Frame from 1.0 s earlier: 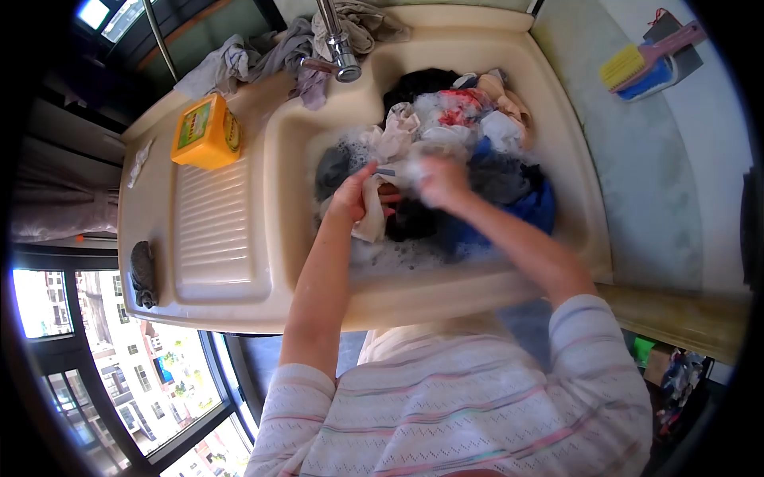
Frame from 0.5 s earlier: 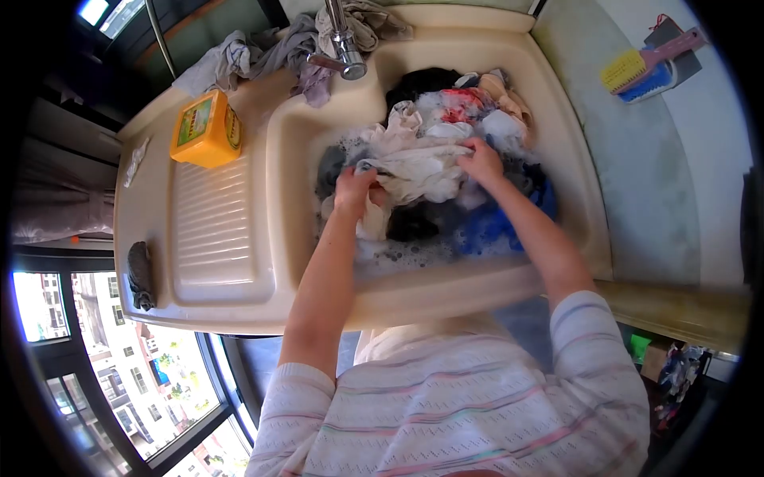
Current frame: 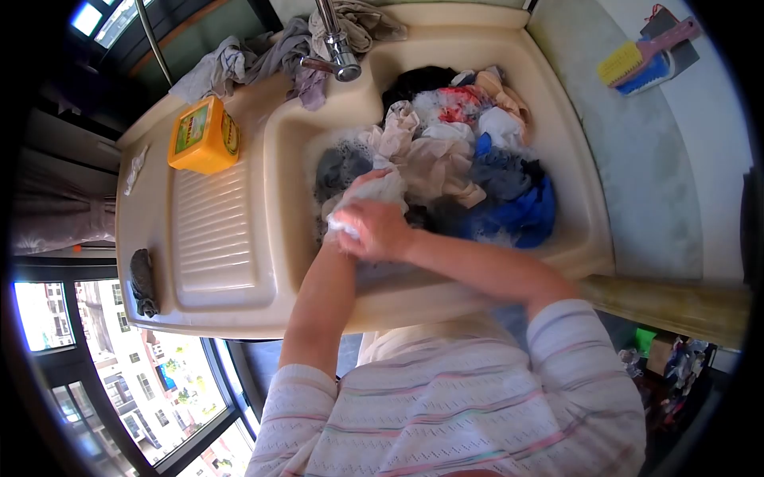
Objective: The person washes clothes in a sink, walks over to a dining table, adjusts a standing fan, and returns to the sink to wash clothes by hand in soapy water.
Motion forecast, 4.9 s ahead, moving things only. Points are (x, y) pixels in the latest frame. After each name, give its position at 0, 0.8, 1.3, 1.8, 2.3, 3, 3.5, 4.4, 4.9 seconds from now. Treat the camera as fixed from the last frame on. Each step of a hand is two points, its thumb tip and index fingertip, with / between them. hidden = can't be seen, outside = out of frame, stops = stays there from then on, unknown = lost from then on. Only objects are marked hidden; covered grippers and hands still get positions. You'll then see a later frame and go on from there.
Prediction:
white wet garment: (375, 198) (364, 189) (370, 195) (364, 187) (364, 192) (368, 195) (369, 192) (364, 200) (367, 180)
left hand: (380, 181)/(381, 170) (362, 171)/(371, 171) (346, 170)/(337, 175) (344, 170)/(353, 160) (354, 167)/(350, 169) (343, 165)/(356, 169) (354, 165)/(357, 171) (364, 165)/(360, 132) (377, 120)/(373, 76)
right hand: (357, 222)/(349, 205) (347, 211)/(348, 201) (380, 162)/(378, 151) (342, 154)/(351, 157) (381, 170)/(378, 156) (364, 173)/(368, 173) (379, 161)/(389, 156) (377, 171)/(346, 115) (365, 116)/(338, 62)

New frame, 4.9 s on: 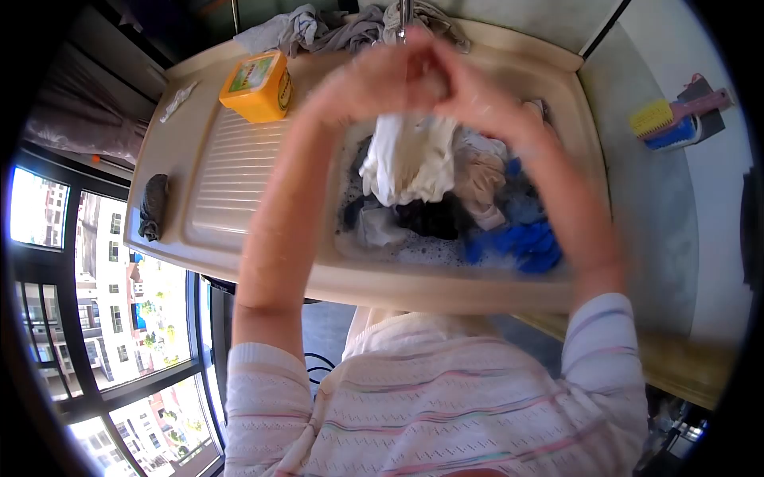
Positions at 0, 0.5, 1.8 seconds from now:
white wet garment: (409, 155) (408, 175) (414, 107)
left hand: (435, 104)/(439, 69) (413, 170)/(405, 154) (392, 156)/(390, 146)
right hand: (422, 101)/(413, 49) (430, 158)/(426, 152) (434, 74)/(405, 38)

